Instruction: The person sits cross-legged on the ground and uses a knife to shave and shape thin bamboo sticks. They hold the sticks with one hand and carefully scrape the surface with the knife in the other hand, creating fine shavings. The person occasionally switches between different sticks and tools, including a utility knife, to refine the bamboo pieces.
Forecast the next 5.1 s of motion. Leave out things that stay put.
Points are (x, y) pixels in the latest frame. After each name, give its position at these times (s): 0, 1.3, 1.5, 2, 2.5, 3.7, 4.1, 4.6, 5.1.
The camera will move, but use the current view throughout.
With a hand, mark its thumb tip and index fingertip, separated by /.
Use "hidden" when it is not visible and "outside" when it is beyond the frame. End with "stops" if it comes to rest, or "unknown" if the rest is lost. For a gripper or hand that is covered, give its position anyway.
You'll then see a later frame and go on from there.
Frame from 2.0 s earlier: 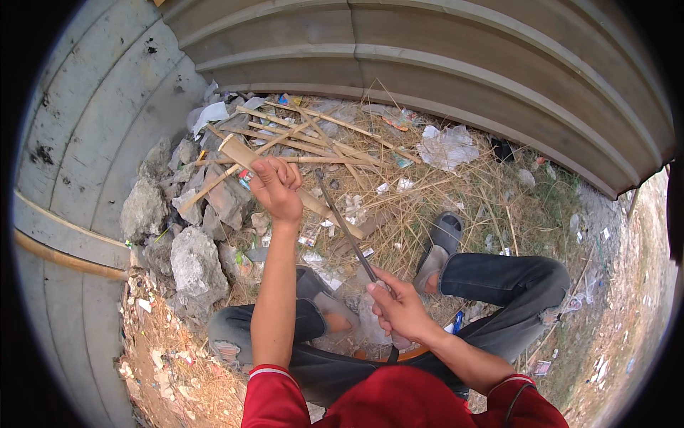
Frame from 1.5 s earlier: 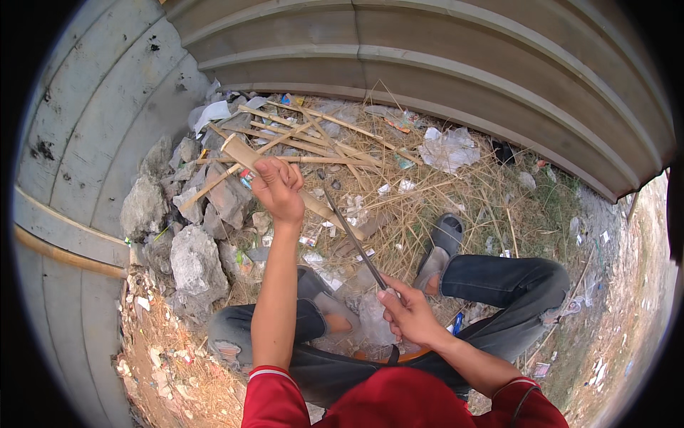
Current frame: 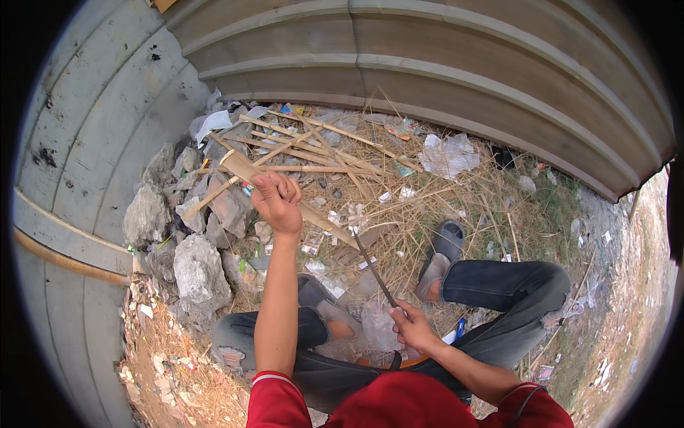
wide pointed bamboo strip: (291, 201) (292, 194) (296, 192) (289, 195) (278, 209) (289, 195) (290, 195) (292, 190) (295, 190)
long dark machete: (381, 284) (394, 259) (376, 220) (373, 269) (375, 256) (356, 263) (447, 181) (481, 167) (531, 152)
left hand: (253, 178)/(280, 193) (268, 165)/(287, 187) (273, 162)/(292, 185) (252, 167)/(275, 183) (233, 182)/(257, 200) (224, 172)/(269, 180) (246, 181)/(281, 179) (250, 168)/(279, 175) (243, 169)/(279, 171)
right hand: (389, 312)/(390, 299) (394, 286)/(398, 272) (377, 287)/(386, 256) (379, 293)/(384, 275) (380, 295)/(385, 277) (374, 309)/(373, 292) (420, 288)/(434, 239) (452, 296)/(475, 240) (460, 271)/(453, 226)

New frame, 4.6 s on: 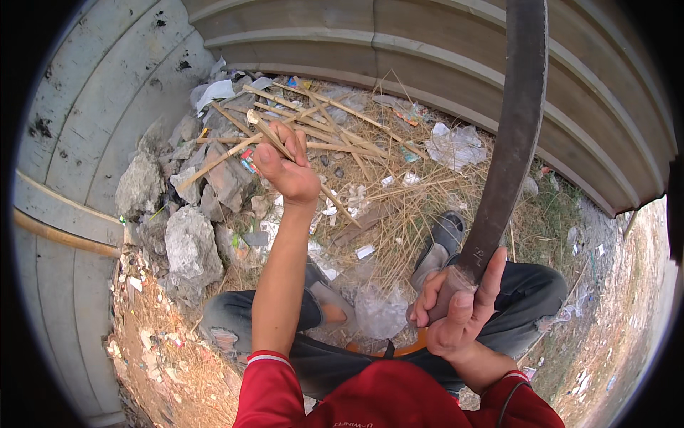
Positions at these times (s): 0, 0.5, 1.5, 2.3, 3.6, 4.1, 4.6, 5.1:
wide pointed bamboo strip: (302, 172) (306, 172) (299, 179) (303, 173) (299, 180) (273, 189) (257, 197) (231, 214)
long dark machete: (509, 171) (558, 164) (537, 158) (365, 246) (334, 225) (356, 264) (352, 269) (400, 247)
left hand: (258, 145)/(288, 154) (250, 145)/(289, 150) (256, 149)/(288, 158) (259, 147)/(289, 156) (228, 162)/(272, 163) (192, 158)/(221, 165) (169, 172)/(196, 175) (109, 207)/(153, 200)
right hand: (466, 300)/(494, 244) (477, 275)/(471, 227) (508, 233)/(461, 254) (370, 274)/(371, 295) (351, 271)/(351, 286) (362, 284)/(366, 301) (356, 294)/(365, 302) (394, 260)/(390, 279)

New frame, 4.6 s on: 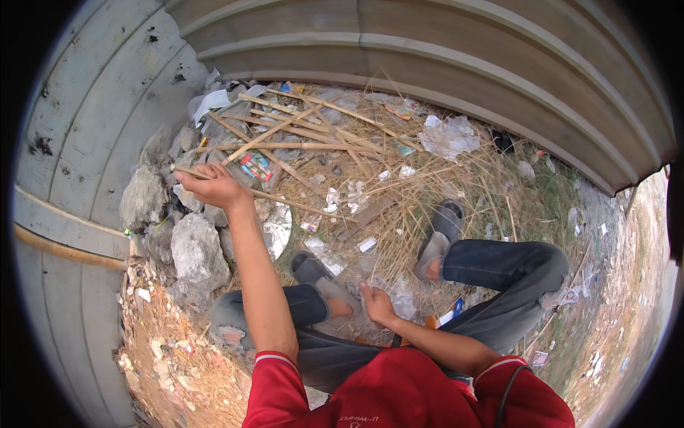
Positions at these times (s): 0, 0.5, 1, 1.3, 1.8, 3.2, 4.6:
wide pointed bamboo strip: (259, 194) (235, 207) (229, 239) (225, 258) (218, 233) (305, 158) (288, 164)
long dark machete: (356, 262) (401, 237) (398, 199) (420, 194) (403, 213) (439, 167) (373, 200)
left hand: (174, 175)/(200, 177) (120, 206)/(161, 198) (69, 238)/(104, 243) (61, 254)/(89, 266) (83, 235)/(124, 237) (269, 121)/(299, 142) (232, 136)/(263, 152)
right hand: (361, 286)/(371, 295) (396, 251)/(394, 269) (376, 238)/(388, 239) (397, 239)/(406, 240) (394, 240)/(399, 248) (411, 264)/(399, 286) (376, 269)/(378, 279)

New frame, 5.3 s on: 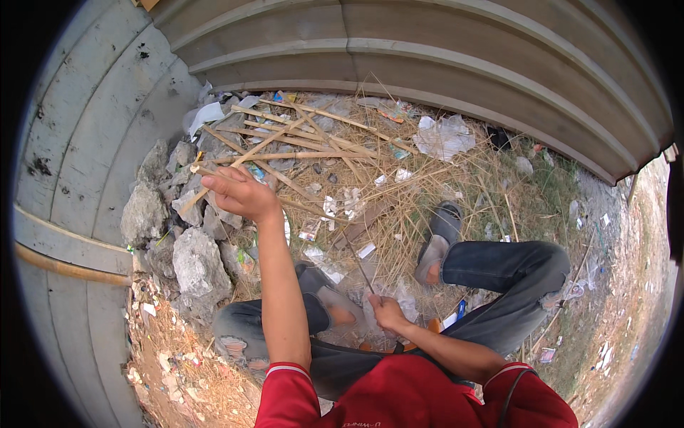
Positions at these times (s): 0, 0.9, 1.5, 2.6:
wide pointed bamboo strip: (271, 195) (263, 213) (259, 221) (239, 262)
long dark machete: (358, 262) (358, 193) (345, 182) (372, 188)
left hand: (200, 179)/(235, 189) (181, 209)/(223, 209) (175, 224)/(217, 219) (120, 290)/(171, 276)
right hand: (367, 294)/(374, 311) (356, 240)/(368, 232) (356, 226)/(362, 221) (368, 234)/(375, 230)

